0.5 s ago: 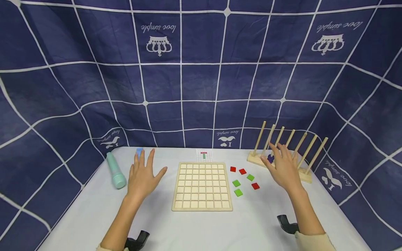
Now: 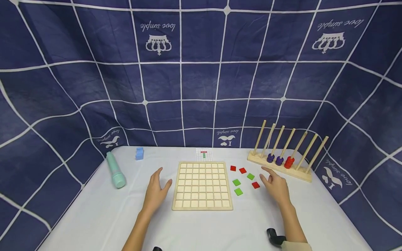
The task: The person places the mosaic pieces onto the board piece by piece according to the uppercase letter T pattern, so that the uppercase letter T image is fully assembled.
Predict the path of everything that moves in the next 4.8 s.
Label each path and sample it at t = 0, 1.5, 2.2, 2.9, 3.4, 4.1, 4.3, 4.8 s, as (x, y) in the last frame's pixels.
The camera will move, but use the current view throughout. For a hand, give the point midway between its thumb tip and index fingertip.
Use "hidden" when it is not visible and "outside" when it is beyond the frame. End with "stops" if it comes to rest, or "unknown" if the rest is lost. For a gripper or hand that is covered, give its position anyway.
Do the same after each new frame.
red square mosaic tile: (233, 168) (233, 168) (233, 170) (215, 174) (209, 169) stops
left hand: (163, 176) (174, 192) stops
right hand: (261, 173) (233, 170) (233, 172) (214, 176) (209, 172) stops

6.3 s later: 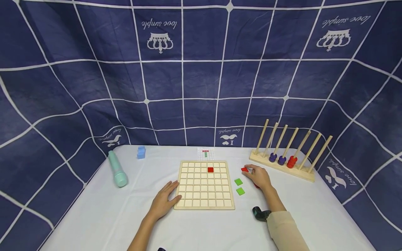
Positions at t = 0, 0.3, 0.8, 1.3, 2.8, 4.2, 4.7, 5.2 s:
red square mosaic tile: (244, 169) (244, 170) (242, 170) (216, 172) (204, 169) stops
right hand: (243, 171) (245, 173) (241, 173) (216, 174) (205, 172) (257, 184) stops

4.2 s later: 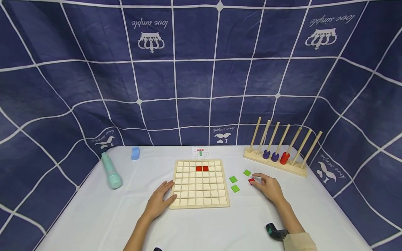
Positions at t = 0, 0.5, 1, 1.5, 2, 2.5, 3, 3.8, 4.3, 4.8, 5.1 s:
red square mosaic tile: (251, 181) (252, 181) (252, 182) (252, 181) (228, 179) (205, 172) (195, 168) stops
right hand: (251, 181) (251, 183) (251, 184) (252, 185) (227, 182) (203, 174) (192, 170) (189, 170) (200, 170) (227, 170) (244, 171)

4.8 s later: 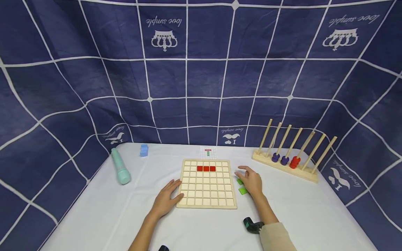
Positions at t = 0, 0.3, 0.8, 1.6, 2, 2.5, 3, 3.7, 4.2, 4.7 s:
green square mosaic tile: (256, 175) (256, 174) (256, 174) (254, 174) (237, 175) (211, 176) (206, 173) stops
right hand: (235, 172) (253, 173) (254, 175) (252, 177) (235, 178) (208, 178) (203, 174) (203, 175) (221, 177) (241, 182)

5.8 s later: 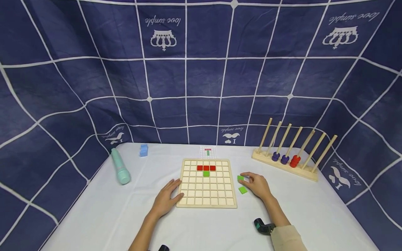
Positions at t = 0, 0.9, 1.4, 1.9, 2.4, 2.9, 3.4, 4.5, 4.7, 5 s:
green square mosaic tile: (241, 178) (220, 180) (206, 178) stops
green square mosaic tile: (243, 190) (243, 190) (243, 190) (243, 190) (243, 189) (243, 189) (243, 189) (244, 190) (243, 189) (227, 186)
right hand: (239, 180) (217, 182) (203, 181) (203, 181) (214, 183) (236, 190) (240, 191) (244, 194) (242, 192) (226, 189)

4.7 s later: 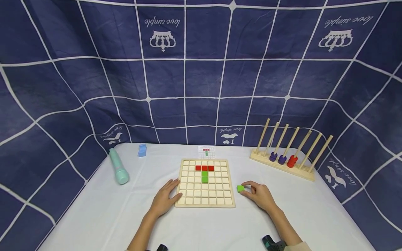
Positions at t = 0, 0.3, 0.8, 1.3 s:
green square mosaic tile: (241, 188) (226, 185) (206, 184) (205, 186)
right hand: (240, 192) (224, 189) (204, 188) (203, 189)

